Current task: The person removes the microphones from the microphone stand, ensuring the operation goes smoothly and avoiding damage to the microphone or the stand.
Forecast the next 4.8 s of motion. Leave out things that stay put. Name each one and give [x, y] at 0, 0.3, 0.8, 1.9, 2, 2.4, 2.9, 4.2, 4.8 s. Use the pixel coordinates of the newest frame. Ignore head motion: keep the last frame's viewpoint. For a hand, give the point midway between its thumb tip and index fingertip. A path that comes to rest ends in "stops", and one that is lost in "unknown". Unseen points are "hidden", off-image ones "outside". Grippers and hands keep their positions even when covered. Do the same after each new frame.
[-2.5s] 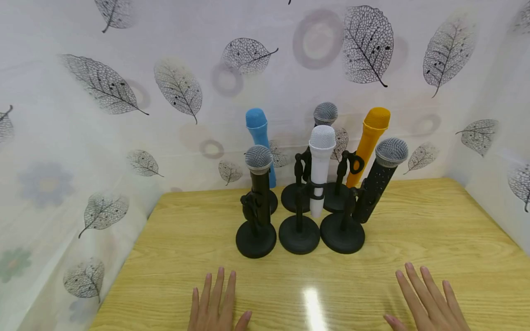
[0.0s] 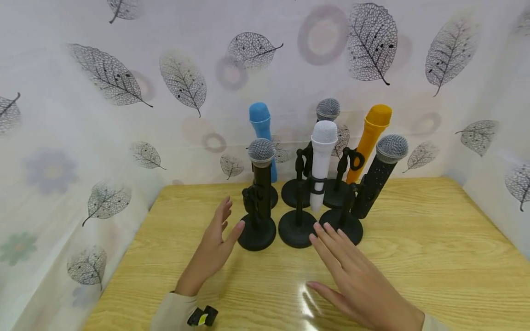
black microphone with silver mesh head: [263, 180] [263, 180] [263, 180] [263, 181] [263, 182] [265, 185] [269, 193] [286, 215] [291, 220]
black microphone stand with round base: [256, 219] [256, 219] [256, 219] [256, 220] [256, 221] [258, 223] [260, 232] [274, 253] [278, 257]
left hand: [236, 209] [242, 200] [250, 194] [254, 200] [254, 201] [255, 205] [258, 214] [272, 236] [278, 239]
right hand: [310, 261] [300, 253] [287, 237] [281, 216] [282, 216] [287, 213] [290, 212] [297, 214] [294, 215]

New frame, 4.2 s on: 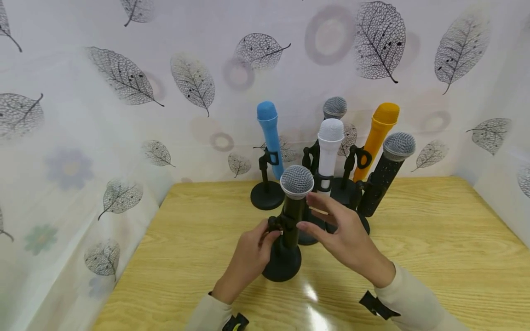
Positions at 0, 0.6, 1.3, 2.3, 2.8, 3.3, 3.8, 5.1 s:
black microphone with silver mesh head: [292, 212] [297, 217] [309, 223] [318, 227] [319, 227] [319, 225] stops
black microphone stand with round base: [280, 249] [284, 253] [292, 258] [298, 261] stops
left hand: [279, 233] [284, 236] [293, 241] [301, 239] stops
right hand: [303, 211] [300, 212] [304, 217] [312, 225] [313, 225] [315, 226] stops

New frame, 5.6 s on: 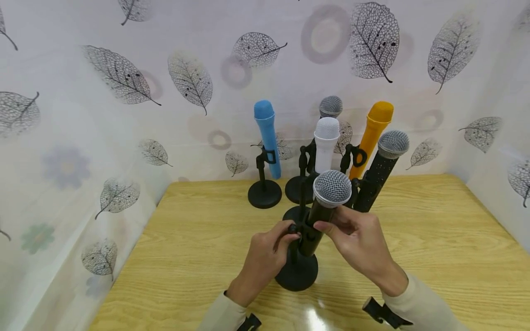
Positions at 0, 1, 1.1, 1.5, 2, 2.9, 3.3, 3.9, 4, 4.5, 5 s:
black microphone with silver mesh head: [320, 220] [321, 216] [322, 215] [322, 213] [324, 211] [327, 207] [328, 205] [330, 202] [331, 203] [332, 200] [335, 199]

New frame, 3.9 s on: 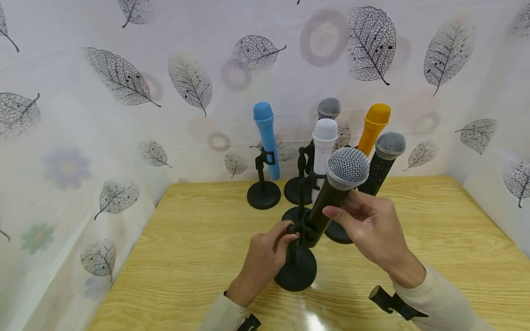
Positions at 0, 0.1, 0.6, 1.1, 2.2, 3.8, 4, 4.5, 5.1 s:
black microphone with silver mesh head: [329, 202] [329, 202] [331, 200] [333, 199] [341, 194] [414, 159] [428, 154] [443, 146] [445, 155]
black microphone stand with round base: [294, 258] [294, 259] [295, 259] [294, 258] [295, 258] [295, 258] [295, 258] [292, 257] [268, 247]
left hand: [296, 234] [296, 233] [297, 233] [297, 234] [297, 234] [301, 239] [303, 243] [297, 245] [270, 239]
right hand: [326, 208] [326, 207] [328, 205] [331, 204] [335, 195] [401, 164] [416, 157] [442, 150] [444, 152]

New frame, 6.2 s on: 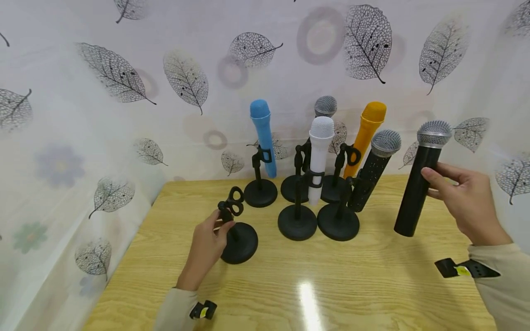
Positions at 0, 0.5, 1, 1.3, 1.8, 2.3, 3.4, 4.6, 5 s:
black microphone with silver mesh head: [420, 180] [409, 197] [399, 211] [396, 219] [393, 227] [393, 232] [367, 220] stops
black microphone stand with round base: [234, 229] [224, 223] [216, 216] [213, 213] [208, 209] [205, 207] stops
left hand: [233, 219] [223, 213] [215, 206] [211, 202] [205, 197] [203, 196] [201, 216] [246, 171] [252, 161]
right hand: [424, 165] [413, 182] [397, 194] [392, 202] [388, 211] [388, 215] [398, 207] [368, 228] [350, 231]

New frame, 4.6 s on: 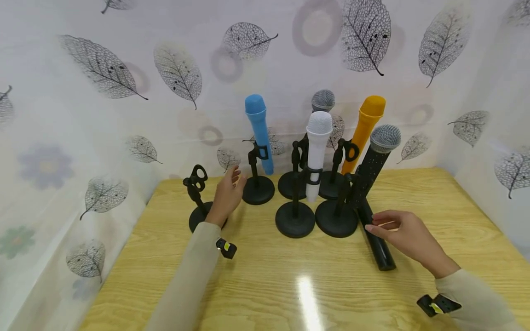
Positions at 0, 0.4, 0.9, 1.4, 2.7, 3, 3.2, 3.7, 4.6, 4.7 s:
blue microphone: [261, 135] [261, 135] [261, 135] [260, 135] [257, 148] [256, 152] [256, 156] [257, 167] [267, 188] [268, 189]
black microphone stand with round base: [255, 177] [255, 177] [255, 177] [257, 177] [252, 191] [252, 196] [251, 200] [251, 211] [257, 232] [258, 234]
left hand: [242, 169] [248, 159] [254, 150] [254, 151] [251, 167] [251, 172] [251, 176] [251, 188] [260, 210] [261, 211]
right hand: [368, 224] [350, 228] [332, 233] [325, 235] [324, 234] [323, 233] [323, 233] [324, 227] [315, 214] [314, 214]

